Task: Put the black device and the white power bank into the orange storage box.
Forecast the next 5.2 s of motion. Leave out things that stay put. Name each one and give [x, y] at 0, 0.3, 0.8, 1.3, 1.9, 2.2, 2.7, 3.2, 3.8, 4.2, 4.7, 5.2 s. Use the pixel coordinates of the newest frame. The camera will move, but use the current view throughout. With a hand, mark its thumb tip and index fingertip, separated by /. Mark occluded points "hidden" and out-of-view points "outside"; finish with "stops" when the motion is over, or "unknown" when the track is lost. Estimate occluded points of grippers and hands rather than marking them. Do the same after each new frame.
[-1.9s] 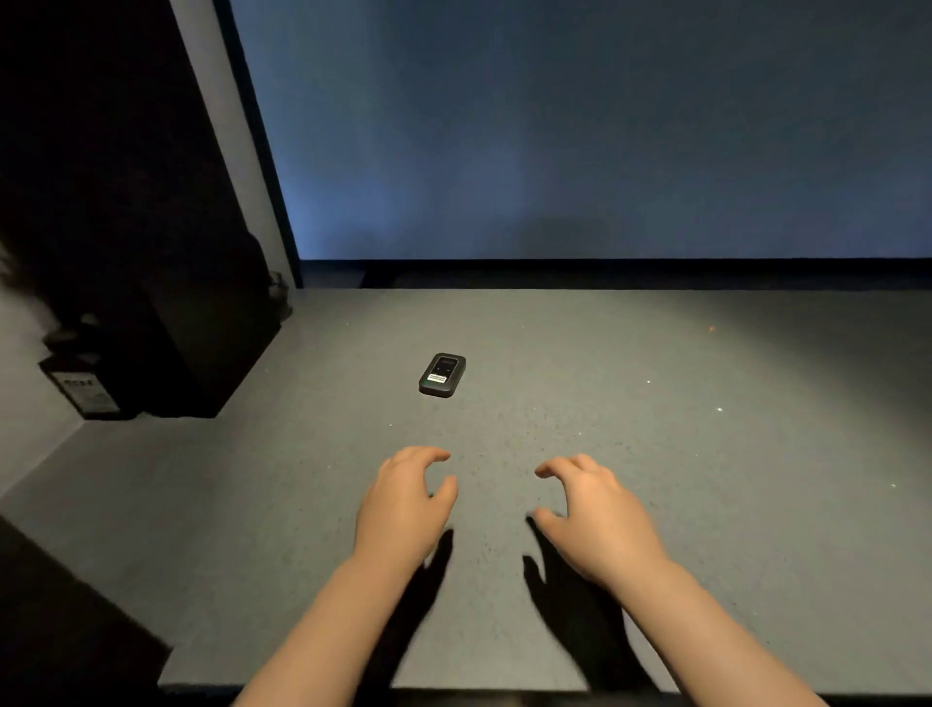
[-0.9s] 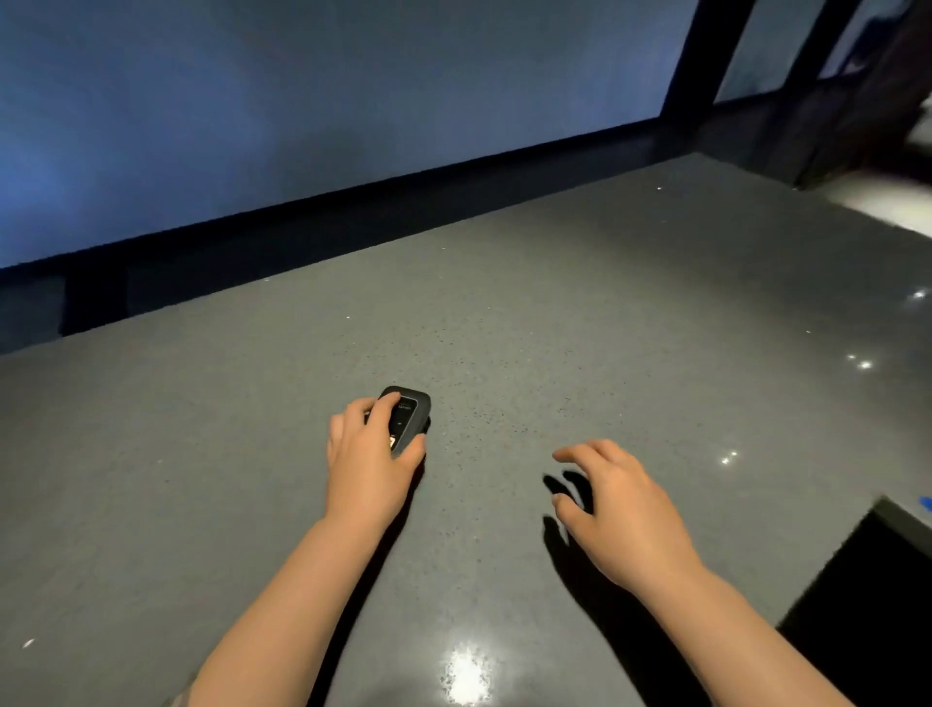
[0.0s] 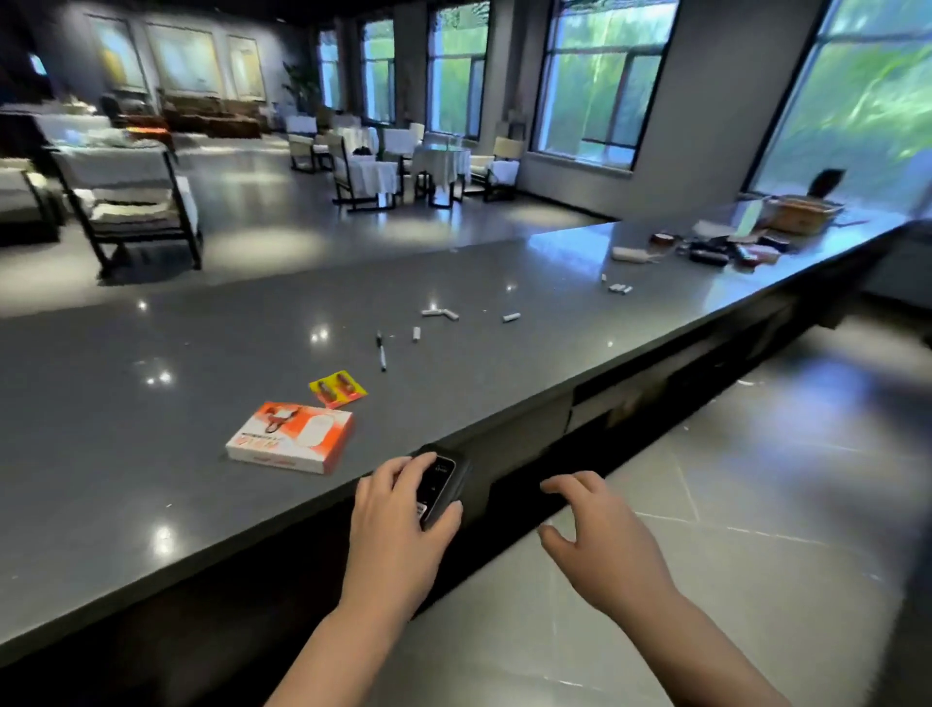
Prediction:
small black device with screen: [433, 485] [560, 403] [620, 303] [702, 281] [721, 247] [718, 240] [698, 240] [698, 236] [798, 231] [851, 225] [849, 212] [857, 202]
black power bank with white sticker: [709, 258] [709, 258] [709, 258] [709, 258] [709, 258] [709, 258] [697, 255] [707, 260] [833, 247] [886, 242] [876, 227] [879, 215]
left hand: [457, 498]/[437, 446] [578, 415]/[563, 377] [628, 313]/[624, 291] [709, 289]/[701, 273] [726, 255]/[717, 242] [720, 248]/[711, 237] [699, 248]/[686, 239] [698, 245]/[687, 236] [801, 239]/[795, 228] [852, 233]/[848, 222] [851, 218]/[846, 209] [856, 209]/[850, 201]
right hand: [537, 516]/[536, 473] [651, 443]/[649, 416] [680, 348]/[682, 335] [754, 314]/[751, 304] [758, 275]/[757, 268] [750, 263]/[748, 257] [700, 256]/[697, 245] [706, 258]/[705, 251] [822, 242]/[835, 238] [874, 239]/[889, 234] [866, 225]/[880, 219] [870, 215]/[880, 208]

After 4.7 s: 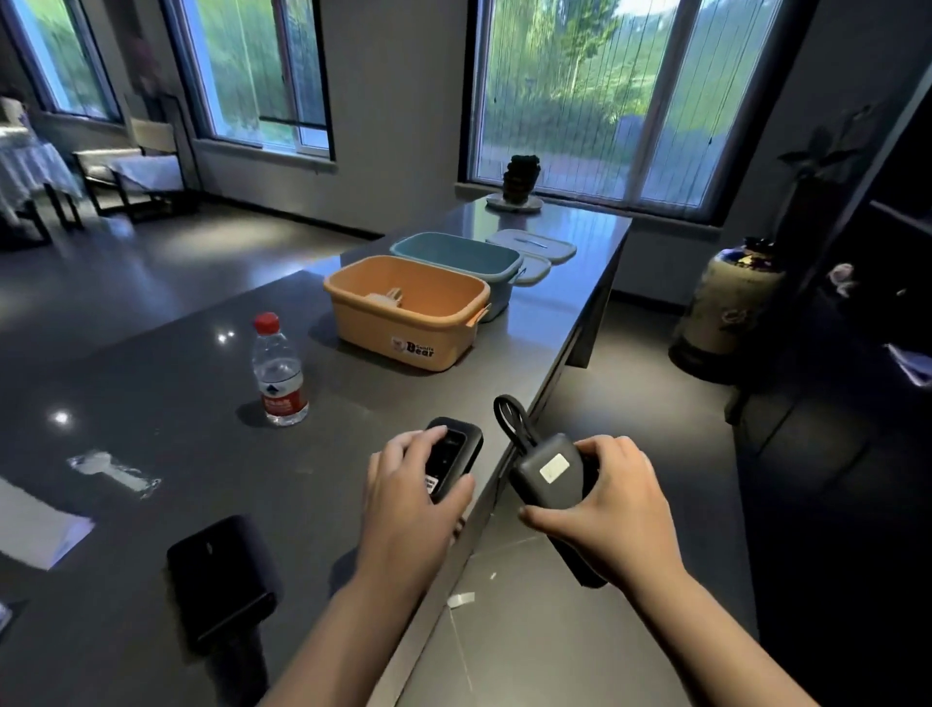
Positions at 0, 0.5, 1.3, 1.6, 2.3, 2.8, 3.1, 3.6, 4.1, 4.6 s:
small black device with screen: [446, 459] [514, 320] [443, 244] [435, 270] [445, 325] [453, 294] stops
black power bank with white sticker: [561, 499] [577, 346] [491, 249] [470, 237] [447, 258] [437, 292] [441, 324] [441, 333] [443, 317] [443, 317]
left hand: [466, 471]/[448, 421] [518, 336]/[499, 307] [433, 267]/[400, 244] [427, 291]/[401, 276] [430, 327]/[388, 329] [396, 295]/[388, 288] [400, 301]/[388, 292] [402, 301]/[389, 291] [403, 301]/[403, 294] [436, 330]/[416, 323]
right hand: [520, 514]/[566, 458] [556, 356]/[575, 321] [481, 257]/[483, 231] [464, 246]/[459, 221] [438, 267]/[426, 239] [426, 298]/[413, 273] [433, 331]/[409, 298] [429, 338]/[424, 315] [454, 287]/[444, 286] [454, 307]/[436, 298]

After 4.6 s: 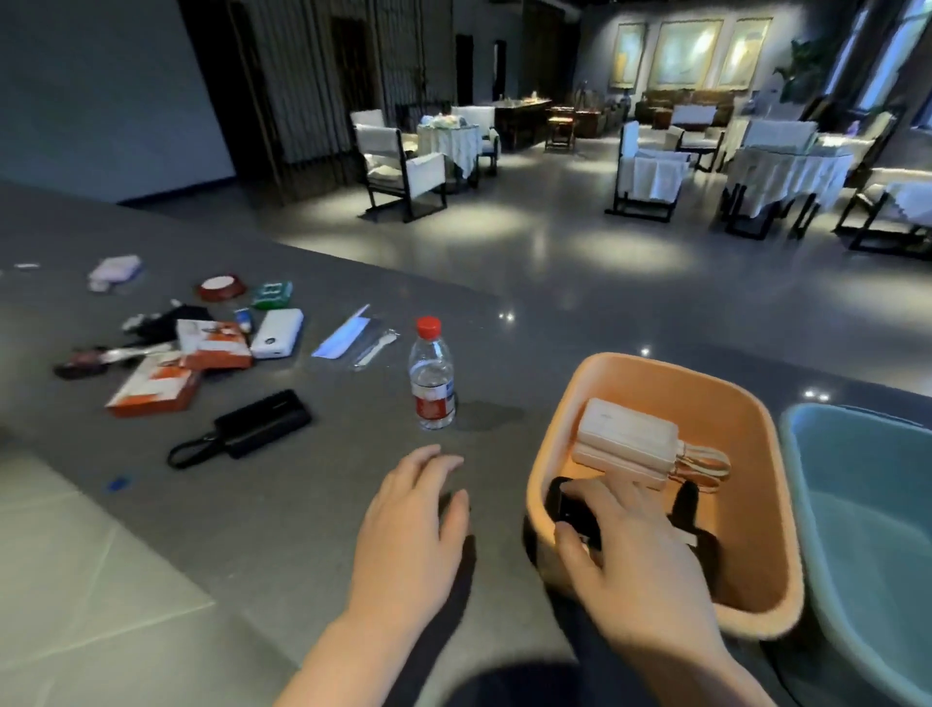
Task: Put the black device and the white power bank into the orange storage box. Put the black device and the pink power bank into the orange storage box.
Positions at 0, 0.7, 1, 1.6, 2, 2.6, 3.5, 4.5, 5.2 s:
glossy black power bank with cable loop: [262, 421] [262, 421] [262, 421] [264, 435] [294, 378] [301, 346] [329, 386] [694, 461] [678, 547]
white power bank: [277, 332] [277, 332] [277, 332] [277, 332] [277, 332] [288, 332] [287, 331] [539, 395] [581, 383]
left hand: [462, 490]/[464, 454] [7, 534]/[22, 496] [42, 498]/[56, 466] [153, 365]/[163, 349] [244, 322]/[252, 310] [312, 339]/[294, 307] [305, 366]/[308, 295] [569, 444]/[558, 338] [607, 436]/[586, 325]
right hand: [549, 516]/[546, 473] [184, 501]/[189, 462] [248, 452]/[234, 407] [267, 443]/[248, 407] [256, 390]/[301, 366] [268, 348]/[314, 338] [298, 384]/[358, 387] [656, 450]/[757, 458] [650, 502]/[720, 526]

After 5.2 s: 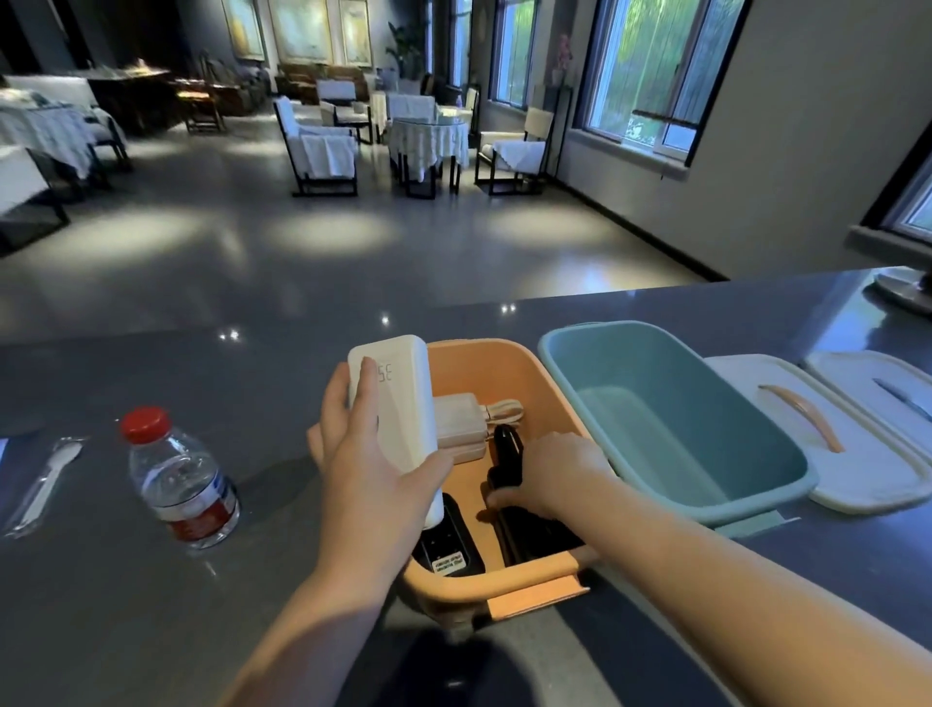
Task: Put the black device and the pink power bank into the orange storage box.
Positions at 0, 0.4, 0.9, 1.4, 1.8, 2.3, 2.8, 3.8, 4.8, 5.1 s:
glossy black power bank with cable loop: [527, 510] [549, 513] [549, 513] hidden hidden hidden hidden hidden hidden hidden
white power bank: [399, 423] [487, 420] [516, 408] [529, 472] [531, 500] [519, 496] stops
left hand: [441, 458]/[370, 353] [527, 458]/[493, 350] [531, 453]/[496, 401] [449, 465]/[433, 420] [447, 463]/[434, 420] [377, 468]/[363, 423] outside unknown
right hand: [488, 484]/[540, 468] [487, 378]/[490, 385] [481, 369]/[499, 380] [481, 463]/[514, 391] [484, 489]/[529, 423] [456, 455]/[461, 405] outside unknown

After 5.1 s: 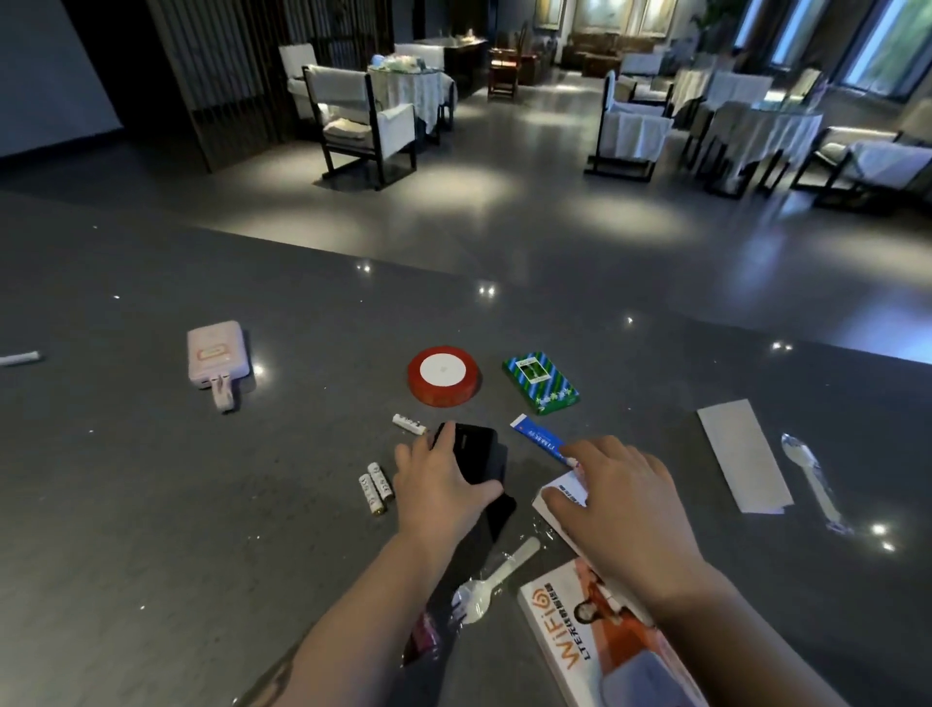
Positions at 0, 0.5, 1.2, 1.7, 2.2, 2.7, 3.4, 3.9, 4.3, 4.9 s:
black Anker power bank: [470, 461] [208, 438] [81, 414] [81, 410] [230, 375] outside hidden outside outside outside
pink power bank with red-bordered label: [217, 353] [217, 353] [213, 346] [207, 361] [329, 391] hidden hidden hidden hidden outside
left hand: [494, 477]/[447, 413] [234, 459]/[176, 394] [97, 431]/[59, 380] [98, 428]/[69, 378] [250, 418]/[228, 327] outside unknown
right hand: [543, 477]/[553, 436] [330, 436]/[343, 401] [185, 364]/[234, 331] [181, 371]/[237, 339] [295, 403]/[372, 353] unknown

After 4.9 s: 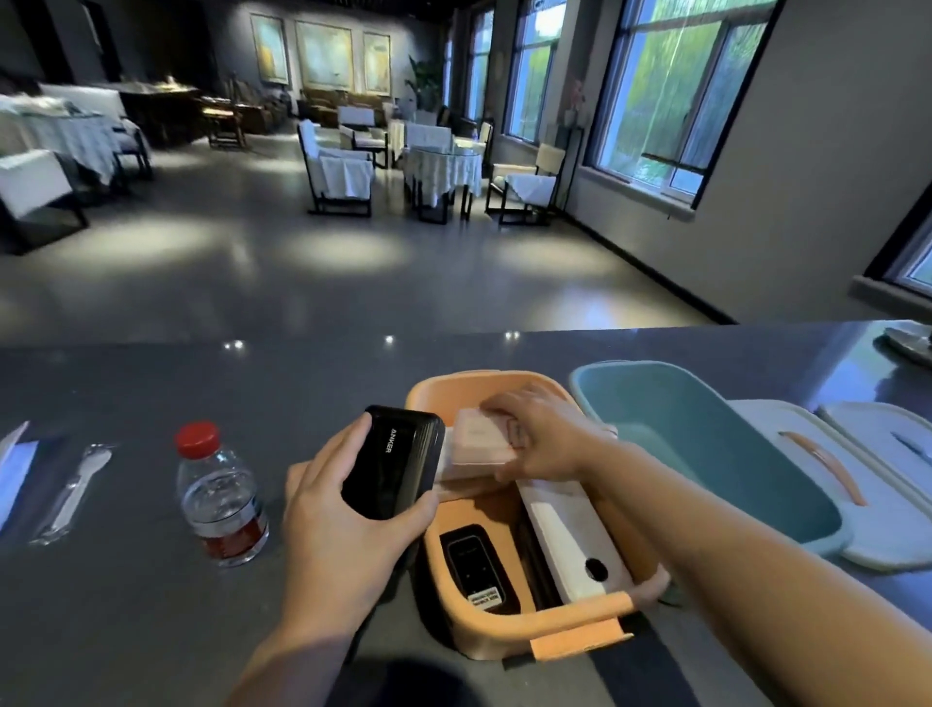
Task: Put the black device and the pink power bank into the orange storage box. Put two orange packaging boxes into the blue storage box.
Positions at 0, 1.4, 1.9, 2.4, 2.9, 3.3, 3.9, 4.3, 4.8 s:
black Anker power bank: [393, 465] [541, 443] [524, 489] [503, 517] [510, 528] [513, 530] [518, 538] hidden hidden
left hand: [433, 504]/[372, 411] [542, 440]/[497, 388] [461, 492]/[465, 457] [459, 490]/[461, 458] [461, 490]/[465, 457] [462, 486]/[462, 453] [223, 634]/[217, 583] outside unknown
right hand: [493, 471]/[482, 397] [539, 415]/[535, 412] [499, 456]/[513, 423] [477, 478]/[488, 434] [477, 477]/[486, 447] [485, 472]/[490, 446] [342, 588]/[316, 533] outside outside

